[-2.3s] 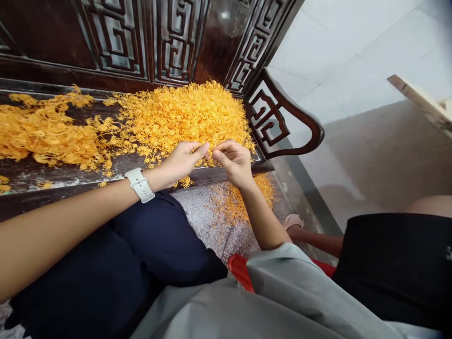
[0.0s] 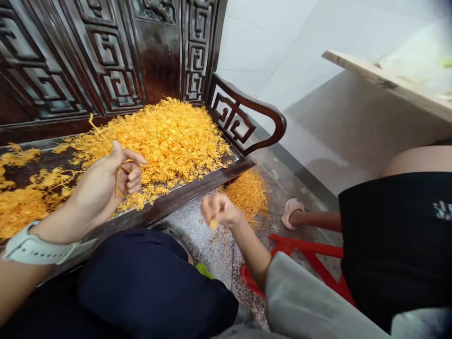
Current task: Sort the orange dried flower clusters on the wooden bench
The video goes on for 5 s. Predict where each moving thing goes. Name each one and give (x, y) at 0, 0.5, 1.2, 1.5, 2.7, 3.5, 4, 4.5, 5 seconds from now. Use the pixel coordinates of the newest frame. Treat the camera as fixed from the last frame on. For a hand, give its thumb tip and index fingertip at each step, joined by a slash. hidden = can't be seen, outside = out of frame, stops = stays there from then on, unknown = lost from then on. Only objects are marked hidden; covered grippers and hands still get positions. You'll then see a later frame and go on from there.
orange flower sprig with thin stem: (117, 162) (150, 176) (126, 183) (117, 189) outside (23, 136) (34, 138) outside (16, 131)
left hand: (119, 147)/(142, 166) (132, 138)/(159, 159) (106, 129)/(113, 151) (97, 129)/(102, 150) outside/(8, 150) (47, 122)/(47, 141) (48, 124)/(49, 143) outside (28, 106)/(43, 133)
right hand: (211, 218)/(205, 212) (168, 191)/(168, 177) (134, 208)/(145, 226) (130, 243)/(147, 266) (75, 330)/(116, 325) (125, 159)/(127, 168) (107, 227)/(129, 248) (101, 332)/(104, 319) (124, 160)/(126, 162)

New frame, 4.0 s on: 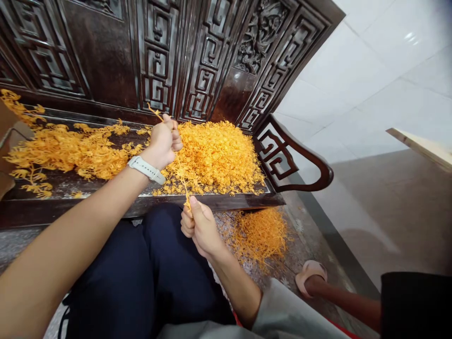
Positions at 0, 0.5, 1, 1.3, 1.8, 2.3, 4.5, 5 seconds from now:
orange flower sprig with thin stem: (163, 121) (139, 107) (165, 116) (179, 122) (139, 120) (166, 119) hidden hidden
left hand: (172, 115)/(170, 127) (146, 92)/(151, 112) (175, 104)/(176, 121) (186, 115)/(191, 132) (147, 110)/(151, 123) (176, 109)/(178, 126) (189, 163)/(190, 161) (116, 162)/(115, 158)
right hand: (193, 193)/(190, 216) (194, 251)/(187, 248) (211, 154)/(201, 156) (221, 152)/(213, 152) (216, 202)/(208, 199) (199, 162)/(201, 159) unknown

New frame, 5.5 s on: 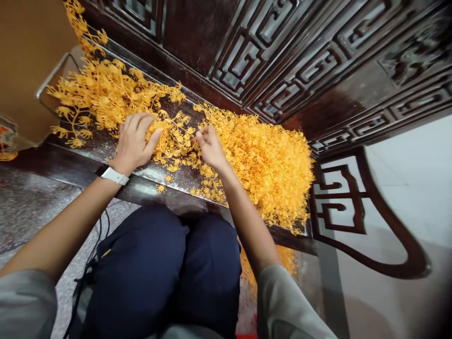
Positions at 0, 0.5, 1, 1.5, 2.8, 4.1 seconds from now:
branched orange flower sprig: (184, 140) (270, 116) (316, 245) (403, 310) (377, 313) (338, 264)
left hand: (160, 135)/(159, 120) (157, 132)/(149, 116) (239, 178)/(249, 157) (337, 274)/(442, 282) (284, 194)/(300, 185) (335, 220)/(326, 224)
right hand: (194, 132)/(195, 132) (277, 143)/(284, 125) (315, 245)/(319, 231) (391, 314)/(373, 291) (385, 325)/(380, 324) (364, 281)/(350, 270)

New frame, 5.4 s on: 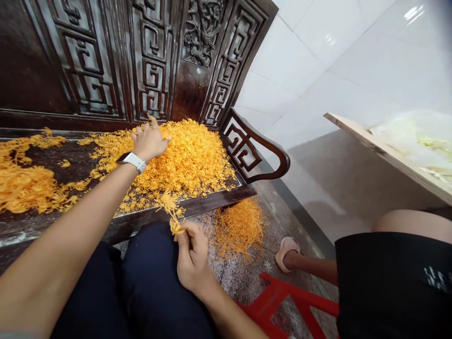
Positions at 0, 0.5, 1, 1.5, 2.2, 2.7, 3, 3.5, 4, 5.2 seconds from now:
branched orange flower sprig: (171, 210) (177, 204) (212, 184) (205, 201) (225, 189) (208, 199) (214, 191) (188, 209) (224, 190) (267, 166)
left hand: (171, 138)/(163, 125) (164, 139)/(164, 138) (211, 172)/(208, 181) (177, 121)/(180, 127) (220, 165)/(219, 171) (170, 136)/(173, 129) (209, 177)/(203, 174) (169, 141)/(173, 134) (216, 197)/(210, 191) (202, 155)/(192, 168)
right hand: (181, 232)/(175, 229) (189, 211)/(188, 212) (214, 183)/(211, 187) (220, 202)/(216, 203) (237, 182)/(236, 185) (216, 196)/(216, 197) (228, 185)/(228, 187) (201, 216)/(201, 213) (239, 183)/(236, 186) (280, 166)/(270, 168)

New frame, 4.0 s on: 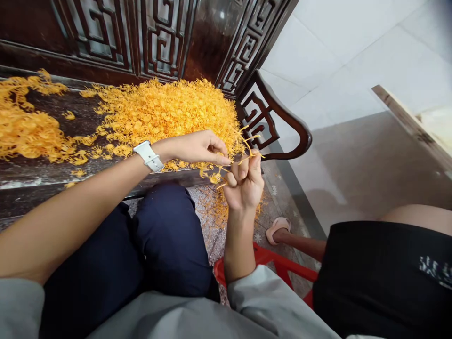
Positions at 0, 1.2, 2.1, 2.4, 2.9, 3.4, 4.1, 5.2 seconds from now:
branched orange flower sprig: (239, 158) (298, 131) (224, 136) (264, 131) (280, 126) (235, 135) (298, 160) hidden
left hand: (228, 164)/(222, 158) (219, 116)/(205, 132) (206, 104)/(196, 121) (172, 96)/(165, 102) (209, 86)/(211, 113) (204, 81)/(194, 98) (175, 63)/(167, 77) (60, 132)/(58, 114)
right hand: (258, 150)/(252, 155) (316, 131)/(301, 134) (236, 136)/(230, 143) (281, 150)/(274, 155) (309, 137)/(292, 143) (257, 142)/(250, 148) (357, 172)/(345, 171) (216, 215)/(216, 221)

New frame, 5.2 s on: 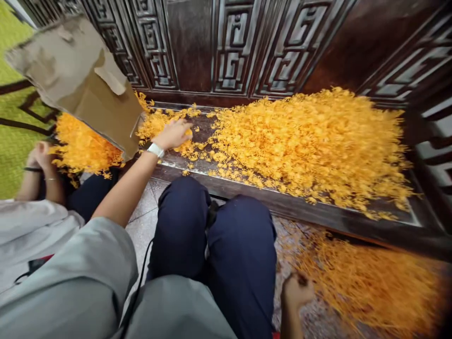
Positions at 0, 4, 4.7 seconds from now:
orange sprig with large flower heads: hidden outside (270, 190)
left hand: (193, 134)/(195, 123) (371, 46)/(337, 37) (322, 133)/(279, 151)

